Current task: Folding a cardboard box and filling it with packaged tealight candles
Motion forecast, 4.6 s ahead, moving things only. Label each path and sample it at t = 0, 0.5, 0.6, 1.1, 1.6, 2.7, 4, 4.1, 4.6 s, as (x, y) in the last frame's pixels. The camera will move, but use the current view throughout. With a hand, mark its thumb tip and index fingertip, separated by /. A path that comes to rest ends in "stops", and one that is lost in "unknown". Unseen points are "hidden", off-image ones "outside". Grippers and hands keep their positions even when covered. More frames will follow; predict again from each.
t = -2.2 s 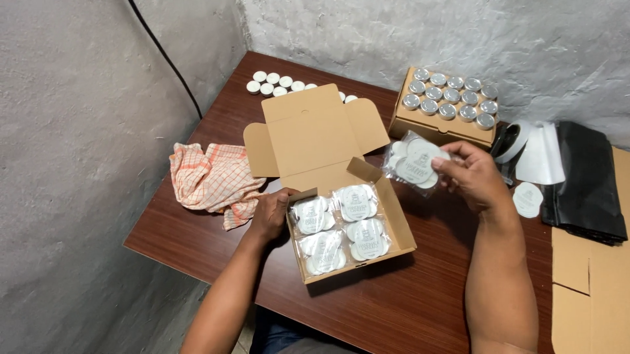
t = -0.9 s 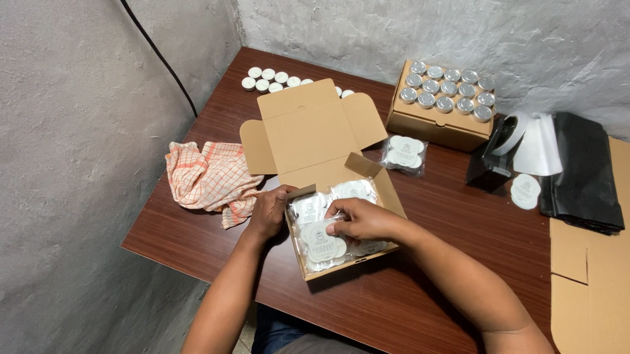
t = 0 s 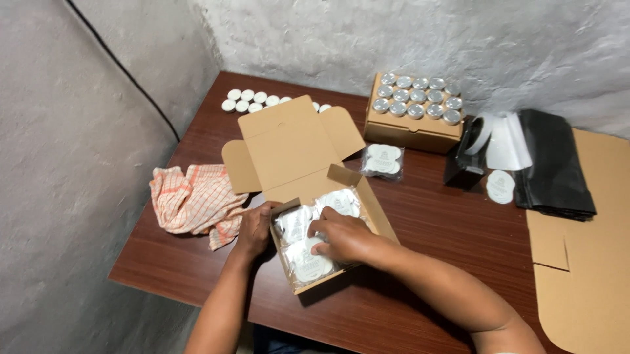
clear packet of white tealights: (383, 159) (383, 159) (383, 159) (381, 158) (387, 161) (396, 170) (349, 242) stops
right hand: (314, 253)/(312, 239) (361, 183)/(360, 178) (386, 160)/(385, 159) (383, 156)/(406, 151) (395, 161)/(410, 152) (403, 167)/(408, 156) (355, 241)/(353, 222) (355, 241)/(352, 223) (364, 236)/(346, 227)

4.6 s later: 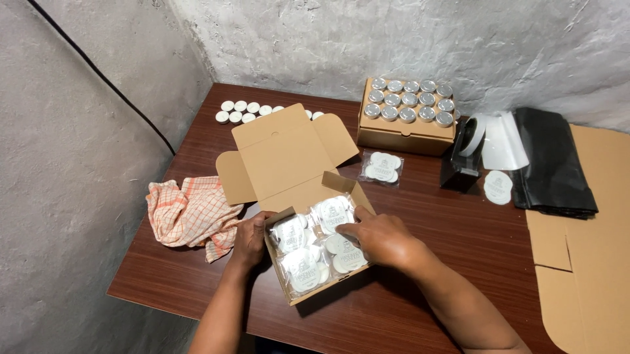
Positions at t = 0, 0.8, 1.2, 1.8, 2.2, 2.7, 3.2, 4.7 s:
clear packet of white tealights: (382, 167) (382, 167) (382, 167) (383, 166) (383, 174) (392, 179) (335, 192) (291, 231)
right hand: (359, 242)/(342, 234) (358, 244)/(341, 233) (359, 232)/(346, 222) (393, 171)/(406, 155) (383, 181)/(401, 168) (397, 183)/(403, 169) (344, 203)/(340, 182) (294, 233)/(280, 230)

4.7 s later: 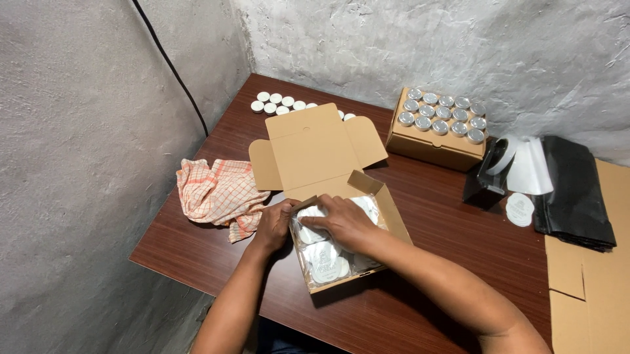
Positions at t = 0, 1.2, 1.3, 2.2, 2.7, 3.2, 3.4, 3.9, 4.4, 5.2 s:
brown cardboard mailer box: (342, 229) (339, 226) (339, 225) (359, 236) (407, 250) (412, 251) stops
clear packet of white tealights: (312, 224) (389, 234) stops
left hand: (287, 200)/(306, 206) (282, 200)/(277, 200) (285, 200)/(271, 195) (302, 197)/(277, 184) (363, 195)/(343, 175) (369, 193)/(354, 174) (363, 198)/(366, 191) (366, 198)/(388, 208) (373, 197)/(391, 210) (371, 194)/(388, 212)
right hand: (317, 225)/(303, 221) (380, 152)/(387, 153) (378, 150)/(380, 154) (421, 178)/(417, 174) (487, 214)/(484, 210) (486, 217)/(490, 217) (491, 226)/(483, 226) (472, 230)/(455, 219) (460, 228)/(446, 221) (461, 229)/(456, 222)

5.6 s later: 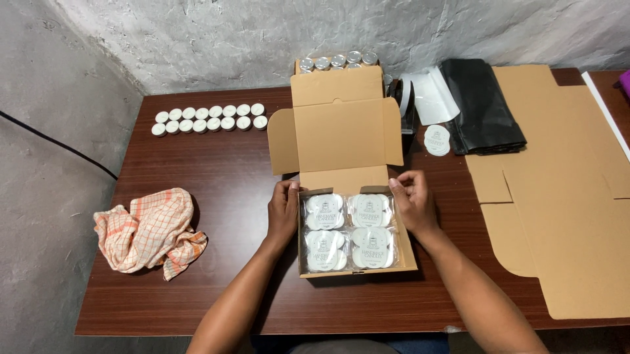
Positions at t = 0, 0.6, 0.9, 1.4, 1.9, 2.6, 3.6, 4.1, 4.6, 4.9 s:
left hand: (292, 184)/(296, 184) (295, 188)/(269, 168) (293, 187)/(282, 166) (297, 186)/(296, 163) (306, 152)/(297, 148) (309, 149)/(301, 144) (309, 160)/(293, 143) (292, 183)/(283, 158) (313, 189)/(282, 154) (315, 190)/(281, 151)
right hand: (393, 182)/(400, 180) (395, 181)/(403, 161) (396, 179)/(397, 164) (409, 159)/(398, 165) (380, 159)/(391, 160) (387, 105)/(389, 74) (370, 119)/(366, 108) (412, 168)/(406, 166) (386, 190)/(393, 168) (384, 183)/(383, 185)

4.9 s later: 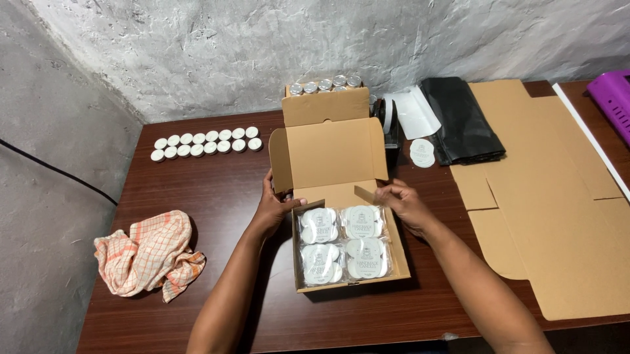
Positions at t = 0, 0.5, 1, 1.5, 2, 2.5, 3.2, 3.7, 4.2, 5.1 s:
brown cardboard mailer box: (344, 231) (344, 234) (344, 233) (345, 233) (345, 234) (346, 234) (351, 240) (352, 250) (352, 248) (348, 241)
left hand: (310, 204)/(276, 168) (313, 193)/(296, 176) (317, 191)/(301, 187) (301, 196)/(286, 192) (298, 250)/(297, 209) (287, 228)/(292, 209) (288, 231)/(290, 205) (289, 256)/(293, 222) (295, 306)/(290, 239) (303, 286)/(304, 260)
right hand: (376, 194)/(375, 195) (371, 199)/(374, 203) (373, 200)/(392, 194) (390, 219)/(393, 199) (399, 228)/(400, 231) (398, 215)/(393, 189) (401, 213)/(390, 203) (420, 264)/(404, 213) (423, 302)/(407, 225) (404, 283)/(395, 237)

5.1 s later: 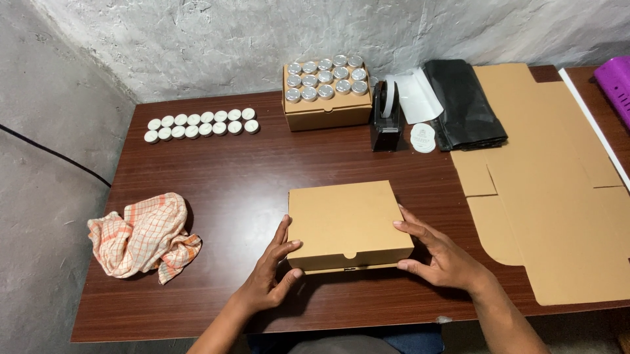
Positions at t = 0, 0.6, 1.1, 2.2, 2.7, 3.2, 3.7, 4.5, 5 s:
brown cardboard mailer box: (346, 226) (346, 226) (340, 207) (336, 200) (336, 200) (337, 201) (337, 200) (347, 200) (409, 202)
left hand: (300, 270)/(301, 244) (308, 278)/(304, 260) (303, 256)/(302, 236) (303, 245)/(303, 222) (303, 246)/(305, 224) (305, 247)/(304, 225) (302, 209)/(279, 178) (308, 209)/(285, 178) (373, 210)/(342, 173)
right hand: (402, 268)/(394, 223) (395, 276)/(392, 247) (382, 249)/(373, 227) (378, 239)/(366, 220) (378, 239)/(366, 221) (377, 245)/(368, 222) (373, 208)/(387, 173) (389, 209)/(401, 174) (455, 214)/(465, 178)

